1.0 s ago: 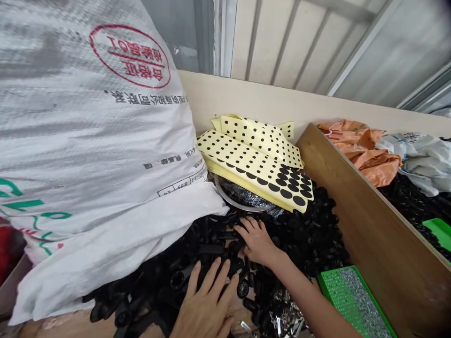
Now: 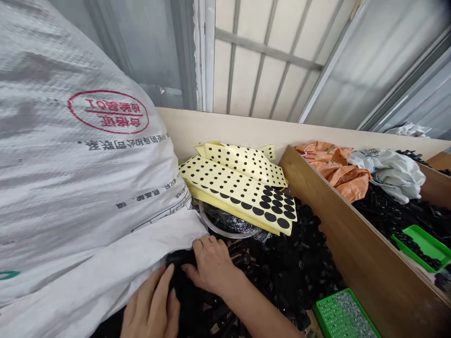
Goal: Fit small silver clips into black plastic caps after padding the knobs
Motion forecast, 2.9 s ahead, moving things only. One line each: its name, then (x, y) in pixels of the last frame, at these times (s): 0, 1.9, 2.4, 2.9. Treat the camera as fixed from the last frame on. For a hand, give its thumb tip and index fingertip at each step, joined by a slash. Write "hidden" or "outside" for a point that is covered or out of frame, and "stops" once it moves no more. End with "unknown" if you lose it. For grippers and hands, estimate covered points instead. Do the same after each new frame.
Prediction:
bunch of black plastic caps: hidden (237, 219) (239, 218) (239, 230)
left hand: (176, 293)/(181, 265) (228, 210)/(227, 211) (232, 202)/(227, 196) (235, 220)/(236, 216)
right hand: (193, 263)/(201, 250) (238, 202)/(237, 197) (241, 195)/(238, 191) (238, 213)/(232, 211)

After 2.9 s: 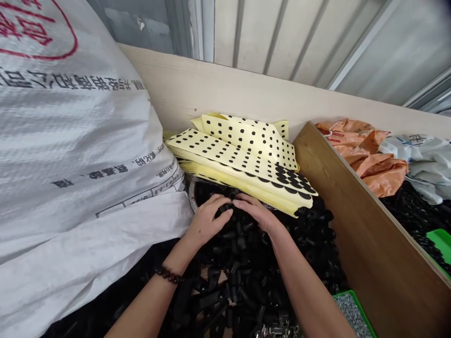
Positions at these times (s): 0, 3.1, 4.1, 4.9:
stack of yellow sheets with black pads: (241, 163) (241, 163) (241, 163) (244, 151)
clear plastic bag: (227, 210) (227, 210) (227, 210) (229, 167)
bunch of black plastic caps: (234, 221) (226, 215) (234, 210) (236, 203)
left hand: (229, 209)/(233, 204) (216, 214)/(197, 188) (235, 237)/(244, 247) (222, 157)/(226, 162)
right hand: (234, 201)/(229, 197) (216, 192)/(214, 187) (240, 186)/(235, 176) (226, 172)/(226, 167)

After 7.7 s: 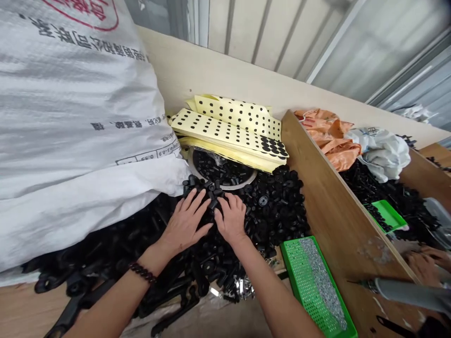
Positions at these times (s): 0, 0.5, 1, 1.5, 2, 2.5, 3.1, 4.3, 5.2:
stack of yellow sheets with black pads: (230, 131) (230, 131) (230, 131) (230, 131) (230, 131) (230, 131) (230, 131) (236, 119) (229, 118)
bunch of black plastic caps: (215, 230) (231, 214) (231, 214) (231, 214) (231, 214) (231, 214) (231, 214) hidden hidden
left hand: (209, 222)/(212, 201) (218, 225)/(221, 202) (223, 192)/(229, 180) (220, 170)/(225, 163) (226, 179)/(224, 169) (228, 184)/(230, 174) (228, 208)/(237, 195) (267, 141)/(274, 135) (264, 145)/(265, 145)
right hand: (215, 211)/(217, 199) (250, 197)/(243, 191) (240, 179)/(235, 175) (244, 155)/(240, 149) (224, 165)/(223, 163) (221, 183)/(225, 185) (246, 192)/(245, 183) (277, 137)/(280, 126) (259, 138)/(259, 131)

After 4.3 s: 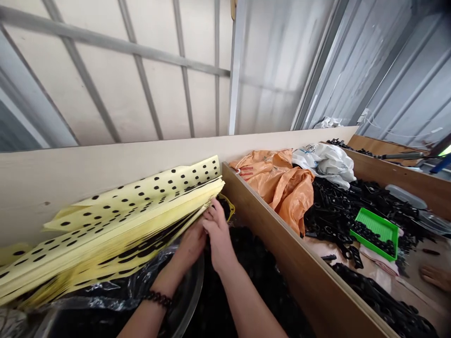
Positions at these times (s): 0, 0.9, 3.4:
left hand: (204, 224)/(212, 208) (205, 225)/(208, 222) (207, 202)/(209, 199)
right hand: (206, 224)/(209, 201) (193, 221)/(189, 212) (207, 203)/(206, 201)

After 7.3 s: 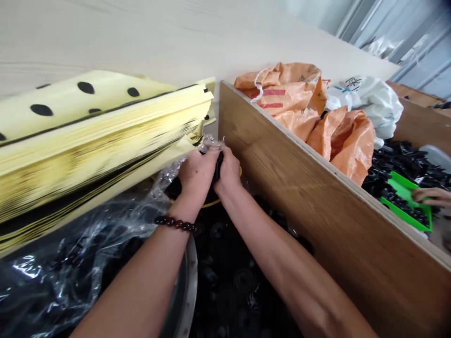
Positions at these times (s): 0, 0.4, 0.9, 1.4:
handful of small black plastic parts: (218, 164) (237, 167) (292, 255) hidden
left hand: (216, 145)/(215, 148) (237, 152)/(236, 149) (298, 256)/(299, 230) unknown
right hand: (222, 145)/(211, 145) (242, 154)/(236, 147) (308, 234)/(292, 219) unknown

